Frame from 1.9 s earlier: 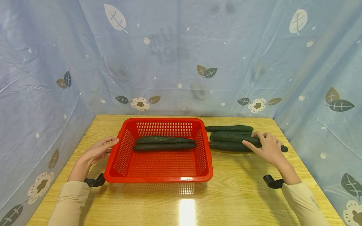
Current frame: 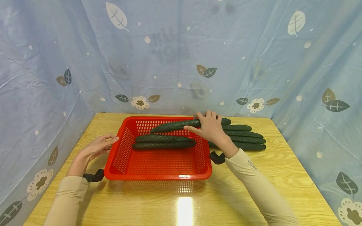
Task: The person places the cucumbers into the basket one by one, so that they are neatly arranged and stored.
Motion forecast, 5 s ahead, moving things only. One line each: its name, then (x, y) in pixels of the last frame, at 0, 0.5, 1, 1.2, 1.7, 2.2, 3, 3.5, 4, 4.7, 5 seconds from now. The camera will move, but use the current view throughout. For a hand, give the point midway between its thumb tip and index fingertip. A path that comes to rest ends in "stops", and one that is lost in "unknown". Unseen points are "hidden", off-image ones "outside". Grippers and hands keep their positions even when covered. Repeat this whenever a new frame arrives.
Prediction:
long dark green cucumber: (190, 124) (179, 128) (169, 133) (166, 137) (160, 139) (159, 142) (161, 146) (161, 147) stops
right hand: (192, 125) (179, 126) (169, 130) (166, 132) (160, 135) (162, 141) (164, 147) (166, 146) (171, 140) (186, 131) (196, 130)

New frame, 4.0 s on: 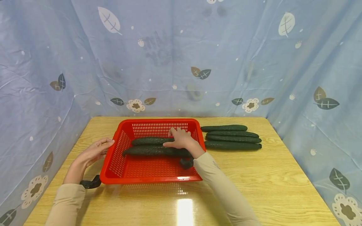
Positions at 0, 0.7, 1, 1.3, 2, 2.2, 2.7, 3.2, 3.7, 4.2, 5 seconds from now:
right hand: (168, 142) (182, 133) (192, 132) (202, 133) (222, 141) (225, 143) (234, 146) (235, 147) (235, 148) (236, 148) (239, 145)

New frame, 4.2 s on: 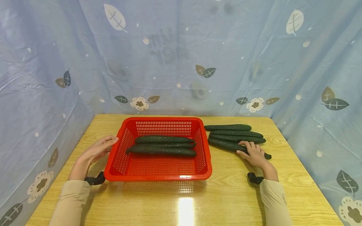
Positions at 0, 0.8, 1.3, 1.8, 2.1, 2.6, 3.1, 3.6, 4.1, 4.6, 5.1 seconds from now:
long dark green cucumber: (239, 148) (244, 144) (244, 139) (226, 140) (212, 141) (190, 144) (175, 148) (167, 150) (163, 154) (164, 157) (164, 159)
right hand: (240, 148) (243, 145) (243, 139) (224, 141) (209, 143) (185, 146) (170, 150) (162, 151) (159, 154) (159, 157) (163, 160)

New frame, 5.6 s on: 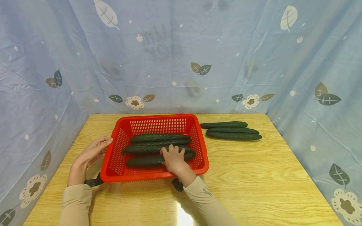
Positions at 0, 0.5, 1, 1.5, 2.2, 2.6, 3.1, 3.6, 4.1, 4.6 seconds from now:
right hand: (162, 160) (162, 155) (170, 148) (184, 138) (215, 129) (224, 131) (230, 134) (233, 137) stops

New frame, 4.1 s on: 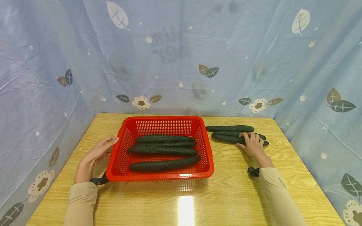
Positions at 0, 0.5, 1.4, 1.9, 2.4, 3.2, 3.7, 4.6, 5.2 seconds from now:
long dark green cucumber: (240, 140) (240, 141) (242, 137) (242, 131) (241, 126) (226, 126) (207, 128) (177, 134) (169, 134)
right hand: (240, 141) (240, 141) (240, 137) (239, 130) (238, 126) (223, 126) (205, 128) (174, 133) (166, 134)

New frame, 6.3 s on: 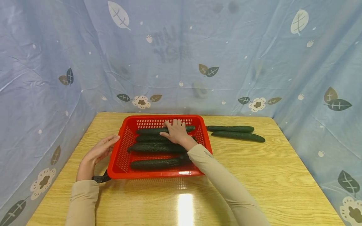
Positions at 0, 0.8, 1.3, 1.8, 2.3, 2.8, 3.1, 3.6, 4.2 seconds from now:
right hand: (162, 130) (164, 132) (166, 132) (167, 129) (166, 125) (166, 123) (167, 121) (175, 120) (196, 121)

